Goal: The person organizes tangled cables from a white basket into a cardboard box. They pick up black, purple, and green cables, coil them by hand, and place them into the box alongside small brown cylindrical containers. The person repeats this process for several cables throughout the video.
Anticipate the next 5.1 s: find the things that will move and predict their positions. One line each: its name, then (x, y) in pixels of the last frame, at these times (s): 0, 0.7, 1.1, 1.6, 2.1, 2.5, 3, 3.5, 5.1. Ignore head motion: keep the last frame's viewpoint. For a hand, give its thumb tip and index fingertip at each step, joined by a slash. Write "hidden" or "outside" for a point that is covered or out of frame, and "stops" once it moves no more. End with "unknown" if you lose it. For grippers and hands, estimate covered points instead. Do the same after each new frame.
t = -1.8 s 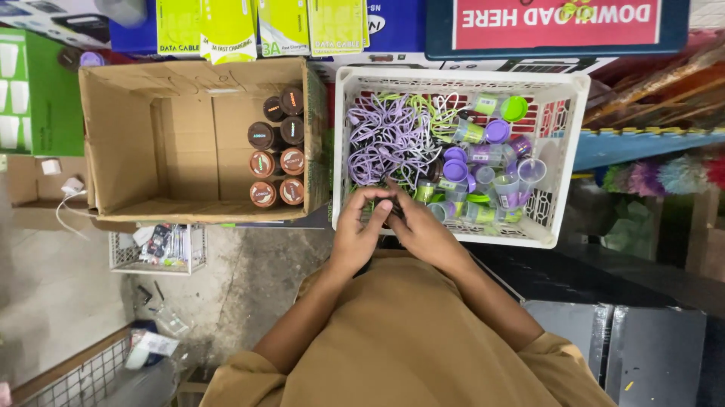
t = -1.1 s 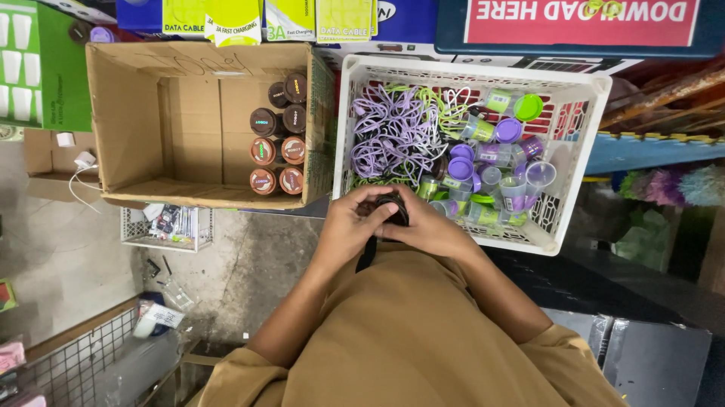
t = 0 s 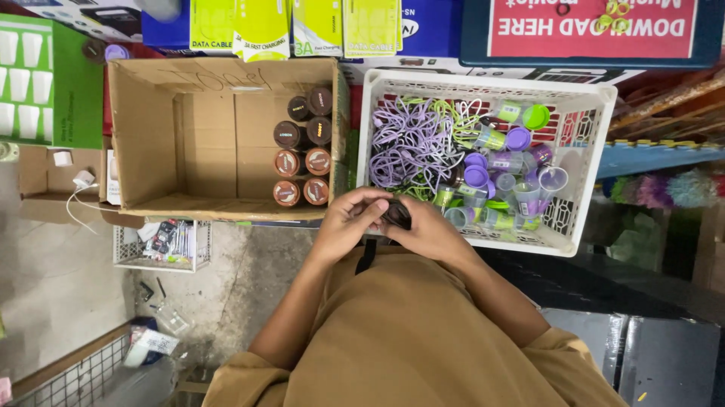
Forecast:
black coiled cable: (395, 214) (339, 201) (317, 201) (326, 203) (388, 213) (436, 222) (458, 222) (472, 222) (575, 214)
left hand: (382, 205)/(388, 200) (329, 200)/(336, 193) (317, 204)/(319, 193) (324, 208)/(325, 194) (381, 209)/(383, 203) (435, 220)/(433, 212) (453, 221)/(451, 211) (476, 220)/(467, 213) unknown
right hand: (383, 229)/(384, 212) (330, 214)/(344, 188) (320, 216)/(328, 194) (329, 224)/(340, 200) (379, 225)/(389, 191) (430, 231)/(443, 214) (454, 234)/(465, 212) (473, 232)/(484, 213) (560, 207)/(567, 210)

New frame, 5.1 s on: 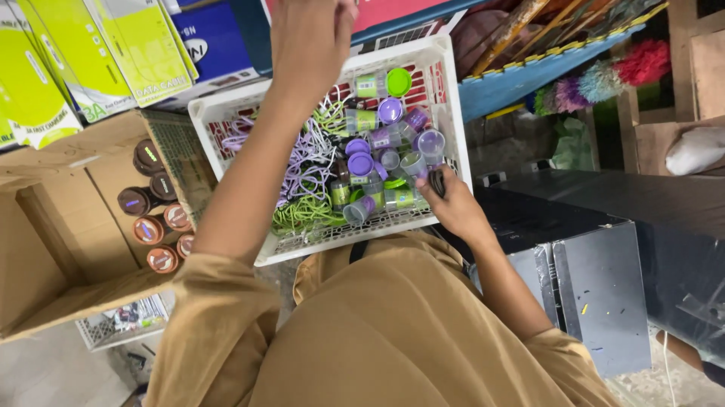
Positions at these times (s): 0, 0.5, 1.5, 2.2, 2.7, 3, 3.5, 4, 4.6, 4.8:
black coiled cable: (436, 183) (368, 212) (326, 227) (287, 196) (298, 184) (302, 205) (308, 215) (309, 232) (293, 217) (291, 216)
small dark rubber band: hidden hidden hidden hidden (269, 195) (283, 199) (289, 220) (297, 237) (281, 219) (275, 218)
right hand: (417, 183)/(432, 179) (352, 220)/(344, 216) (310, 237)/(314, 232) (268, 223)/(283, 203) (287, 193)/(282, 206) (295, 204)/(296, 220) (307, 217)/(306, 233) (307, 236)/(310, 242) (308, 224)/(291, 211) (305, 202)/(289, 196)

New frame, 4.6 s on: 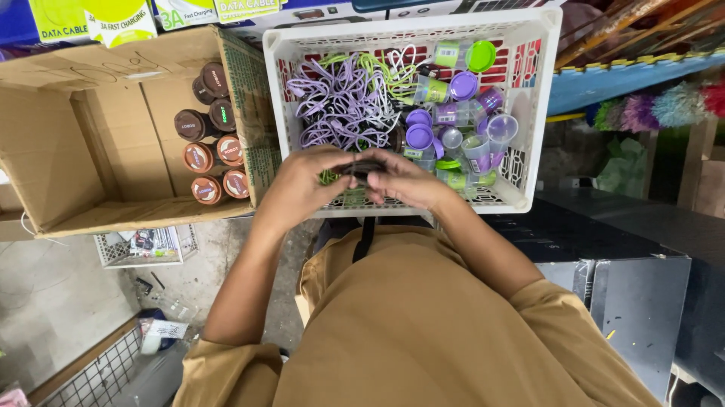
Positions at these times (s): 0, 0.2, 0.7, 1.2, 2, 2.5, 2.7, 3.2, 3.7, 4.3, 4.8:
black coiled cable: (361, 170) (359, 168) (354, 172) (352, 168) (365, 166) (363, 168) (359, 181) (363, 159) (373, 189) (376, 165) (377, 159)
small dark rubber band: (353, 167) (347, 165) (342, 171) (350, 169) (362, 167) (359, 179) (360, 176) (362, 170) (366, 170) stops
left hand: (353, 183)/(361, 159) (345, 176)/(350, 150) (338, 186)/(338, 153) (350, 179)/(341, 167) (351, 179)/(350, 186) (360, 198)/(362, 182) (345, 193)/(342, 171) (354, 197)/(366, 188) (355, 196)/(355, 176) (369, 198)/(375, 180) (349, 189)/(364, 174)
right hand: (373, 180)/(356, 164) (374, 157)/(356, 148) (356, 168)/(344, 160) (366, 162)/(352, 157) (374, 174)/(368, 155) (370, 173)/(365, 155) (357, 188)/(349, 169) (373, 167)/(368, 152) (366, 195)/(360, 178) (383, 169)/(376, 151) (379, 167)/(378, 147)

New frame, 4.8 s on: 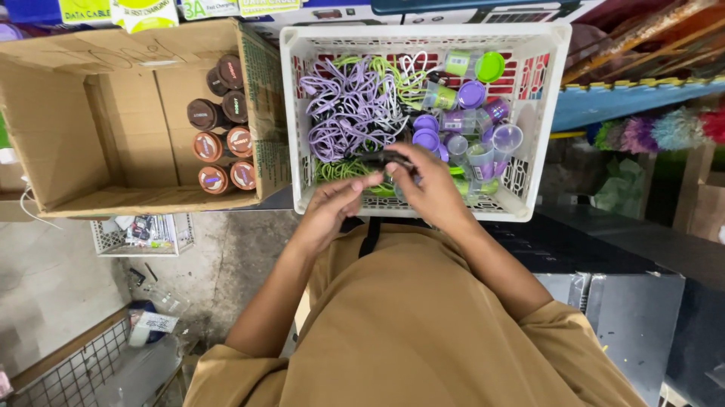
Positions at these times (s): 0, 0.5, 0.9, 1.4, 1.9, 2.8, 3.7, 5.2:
black coiled cable: (386, 161) (385, 168) (388, 170) (394, 170) (396, 171) (495, 135) (515, 146) (503, 151)
clear jar with purple label: hidden hidden hidden (401, 191) (406, 188) (413, 183) (399, 123) (391, 123)
left hand: (357, 188)/(372, 175) (355, 171)/(367, 154) (361, 176)/(367, 160) (375, 186)/(371, 174) (393, 190)/(386, 156) (412, 183)/(405, 163) (392, 135)/(386, 117) (457, 190)/(480, 154)
right hand: (388, 168)/(388, 149) (393, 179)/(389, 152) (395, 185)/(394, 157) (406, 179)/(404, 152) (411, 187)/(418, 166) (496, 140)/(512, 124) (524, 145)/(530, 138) (519, 146)/(516, 143)

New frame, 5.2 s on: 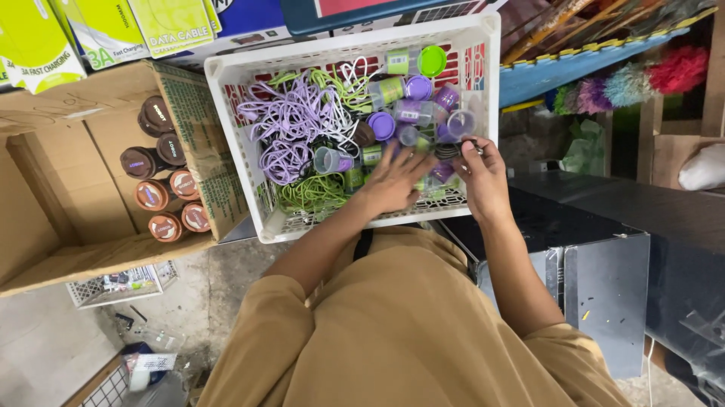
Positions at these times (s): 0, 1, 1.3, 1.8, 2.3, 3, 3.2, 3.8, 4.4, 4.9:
black coiled cable: (455, 150) (489, 139) (497, 137) (496, 137) (494, 136) (487, 138) (488, 142) (468, 154) (342, 184) (279, 190)
clear jar with dark label: hidden hidden hidden hidden hidden hidden hidden (407, 168) (313, 207) (234, 227)
clear jar with purple label: (460, 123) (460, 123) (455, 135) (440, 123) (419, 139) (431, 143) (431, 143) (431, 143) hidden hidden
purple jar lid: (382, 127) (360, 95) (355, 102) stops
left hand: (419, 193)/(435, 155) (376, 119)/(378, 110) (422, 158)/(442, 142) (436, 169)/(446, 140) (419, 176)/(411, 167) (403, 167)/(408, 148) (421, 160)/(428, 139) (422, 167)/(415, 157) (333, 220)/(318, 180) (251, 243)/(229, 203)
right hand: (469, 144)/(467, 141) (513, 134)/(500, 130) (523, 131)/(506, 126) (521, 134)/(506, 129) (521, 133)/(505, 129) (514, 134)/(500, 129) (514, 140)/(500, 134) (490, 149)/(476, 145) (355, 189)/(352, 161) (290, 214)/(283, 181)

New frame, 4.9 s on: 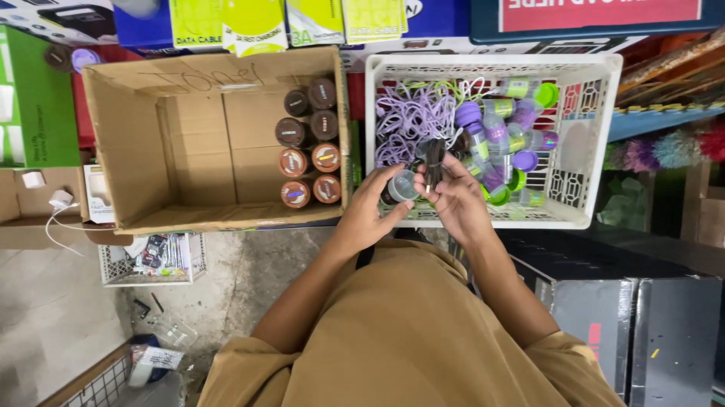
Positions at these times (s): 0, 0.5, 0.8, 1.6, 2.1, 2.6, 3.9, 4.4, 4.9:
black coiled cable: (433, 164) (366, 189) (364, 191) (395, 194) (361, 196) (291, 192) hidden hidden hidden
clear jar with dark label: (400, 187) (361, 190) (363, 190) (394, 192) (360, 196) (291, 192) (290, 179) (293, 182) (300, 188)
brown jar lid: (461, 142) (461, 142) (461, 142) (475, 148) (406, 168) (334, 181) (316, 189) (318, 194) (316, 198)
left hand: (411, 204)/(401, 165) (370, 211)/(361, 170) (372, 208)/(365, 167) (402, 212)/(397, 170) (368, 215)/(360, 172) (307, 210)/(286, 171) (296, 202)/(279, 161) (301, 207)/(282, 174) (299, 208)/(290, 169)
right hand: (440, 187)/(437, 157) (385, 200)/(388, 167) (427, 169)/(429, 155) (476, 152)/(489, 143) (414, 180)/(415, 165) (338, 186)/(332, 166) (313, 197)/(312, 159) (311, 206)/(314, 158) (313, 210)/(320, 162)

